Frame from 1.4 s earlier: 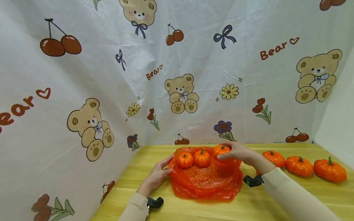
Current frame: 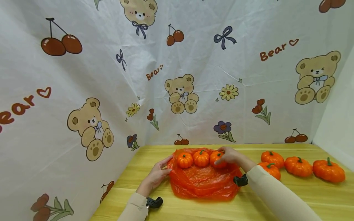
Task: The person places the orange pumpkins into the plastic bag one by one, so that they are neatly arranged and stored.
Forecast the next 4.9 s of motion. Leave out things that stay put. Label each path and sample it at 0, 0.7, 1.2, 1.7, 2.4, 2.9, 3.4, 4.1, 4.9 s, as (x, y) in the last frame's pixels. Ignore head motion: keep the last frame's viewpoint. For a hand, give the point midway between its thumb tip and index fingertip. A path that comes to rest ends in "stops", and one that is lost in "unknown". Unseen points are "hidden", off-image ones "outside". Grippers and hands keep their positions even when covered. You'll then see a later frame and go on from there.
right hand: (220, 158) (221, 158) (221, 155) (227, 153) (237, 153) (254, 155) (268, 162) (271, 168) (269, 171)

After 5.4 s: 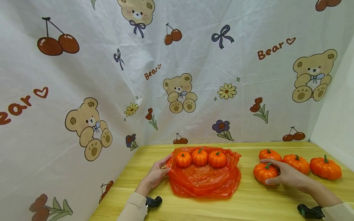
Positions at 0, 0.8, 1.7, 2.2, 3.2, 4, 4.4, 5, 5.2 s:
small orange pumpkin: (266, 173) (264, 172) (243, 155) (226, 154) (204, 158) (190, 164) (188, 169) stops
right hand: (267, 171) (265, 170) (243, 155) (227, 153) (205, 158) (192, 166) (191, 168) (192, 171) (193, 171)

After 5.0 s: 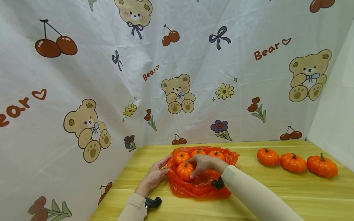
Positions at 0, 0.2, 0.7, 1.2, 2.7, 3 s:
right hand: (191, 171) (192, 171) (199, 167) (210, 162) (259, 154) (271, 150)

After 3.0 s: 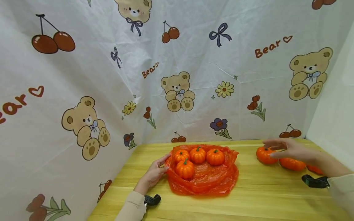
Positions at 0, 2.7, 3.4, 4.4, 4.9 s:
small orange pumpkin: (315, 169) (320, 161) (314, 150) (278, 143) (258, 142)
right hand: (271, 149) (318, 155) (313, 144) (276, 139) (257, 139)

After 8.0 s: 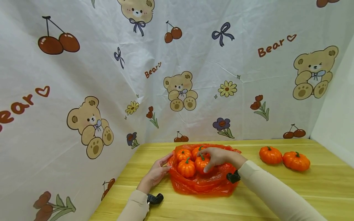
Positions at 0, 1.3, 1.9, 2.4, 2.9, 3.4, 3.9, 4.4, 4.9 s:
right hand: (203, 166) (213, 154) (232, 151) (248, 147) (271, 143) (287, 144) (291, 150) (291, 153) (294, 155)

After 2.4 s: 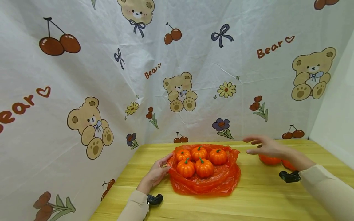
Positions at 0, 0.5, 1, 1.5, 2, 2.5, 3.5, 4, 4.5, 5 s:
small orange pumpkin: (289, 165) (289, 165) (289, 165) (289, 165) (293, 161) (294, 161) (288, 148) (273, 143) (256, 144) (236, 148)
right hand: (247, 147) (269, 143) (286, 145) (289, 151) (290, 153) (292, 156) (286, 144) (270, 140) (253, 142) (236, 148)

